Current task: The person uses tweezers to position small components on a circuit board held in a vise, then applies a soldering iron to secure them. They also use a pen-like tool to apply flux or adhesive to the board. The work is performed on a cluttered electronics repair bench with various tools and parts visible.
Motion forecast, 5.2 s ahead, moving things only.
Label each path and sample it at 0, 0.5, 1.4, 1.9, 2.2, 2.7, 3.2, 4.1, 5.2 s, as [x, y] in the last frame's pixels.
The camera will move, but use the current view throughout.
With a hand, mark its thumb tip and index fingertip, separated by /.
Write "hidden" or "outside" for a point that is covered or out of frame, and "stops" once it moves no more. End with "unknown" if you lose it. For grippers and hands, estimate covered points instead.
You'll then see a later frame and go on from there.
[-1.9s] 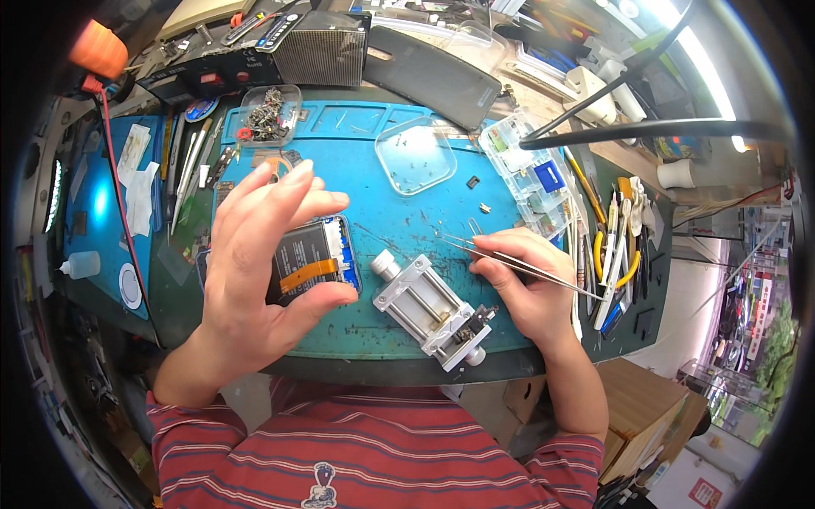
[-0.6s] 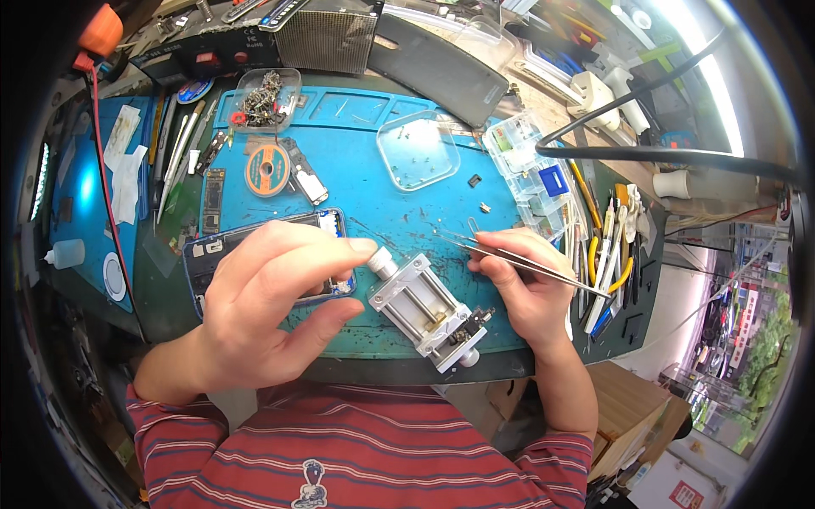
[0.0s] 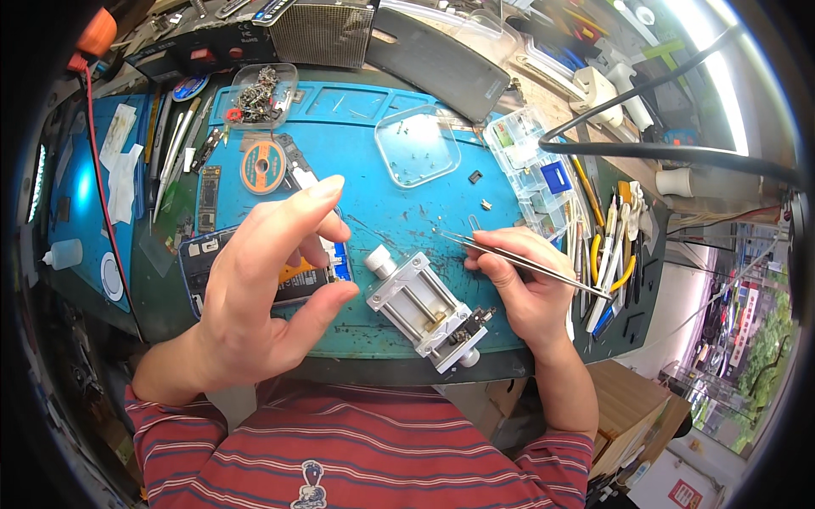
metal tweezers: [527, 265] [576, 249] [568, 320] stops
silver vise with clamped circuit board: [423, 307] [423, 307] [422, 295] [421, 293] [421, 293] [420, 292] [420, 292] [414, 280] [422, 285]
left hand: [342, 290]/[331, 179] [339, 262]/[337, 165] [381, 258]/[408, 234] stops
right hand: [474, 262]/[477, 238] [584, 240]/[550, 225] [548, 335]/[531, 313] [541, 332]/[523, 316] [536, 337]/[520, 320] [534, 336]/[516, 320] [532, 336]/[515, 318] [533, 345]/[513, 320] [528, 334]/[513, 321]

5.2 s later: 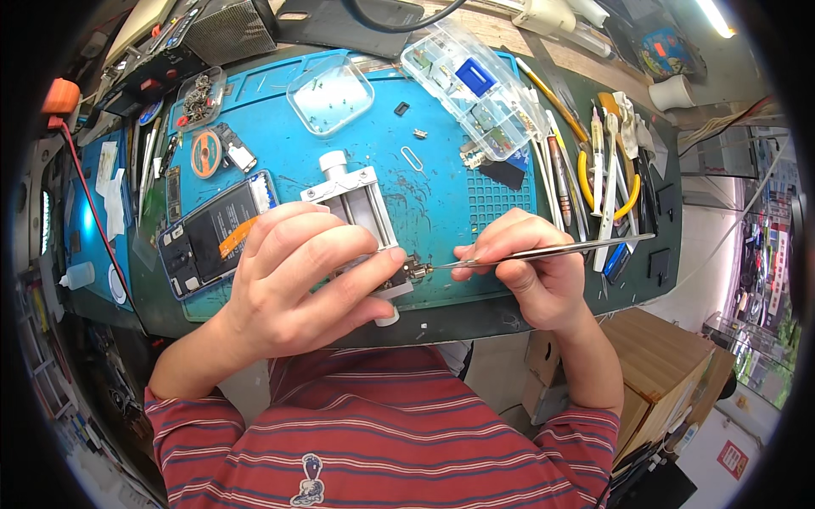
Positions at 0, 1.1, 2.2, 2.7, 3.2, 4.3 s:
metal tweezers: [545, 252] [544, 249] [545, 253] [545, 249] hidden [150, 318]

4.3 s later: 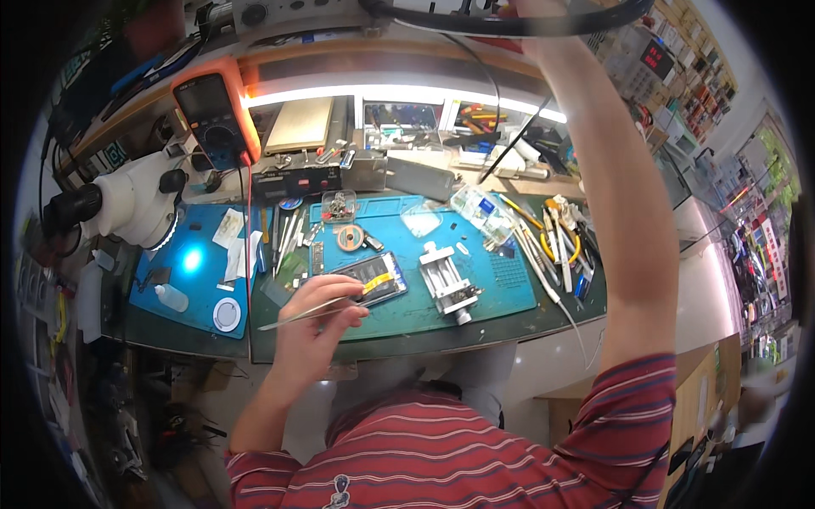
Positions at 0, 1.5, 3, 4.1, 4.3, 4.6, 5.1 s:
metal tweezers: [312, 313] [426, 338] [431, 300] [439, 309] stops
yellow and blue soldering iron: hidden [593, 324] [515, 338] stops
left hand: [352, 308]/[359, 288] [441, 318]/[432, 298] [462, 299]/[455, 286] [464, 309]/[455, 293] stops
right hand: outside/[501, 3] [586, 330]/[576, 307] [509, 348]/[516, 327] [509, 353]/[513, 331] stops

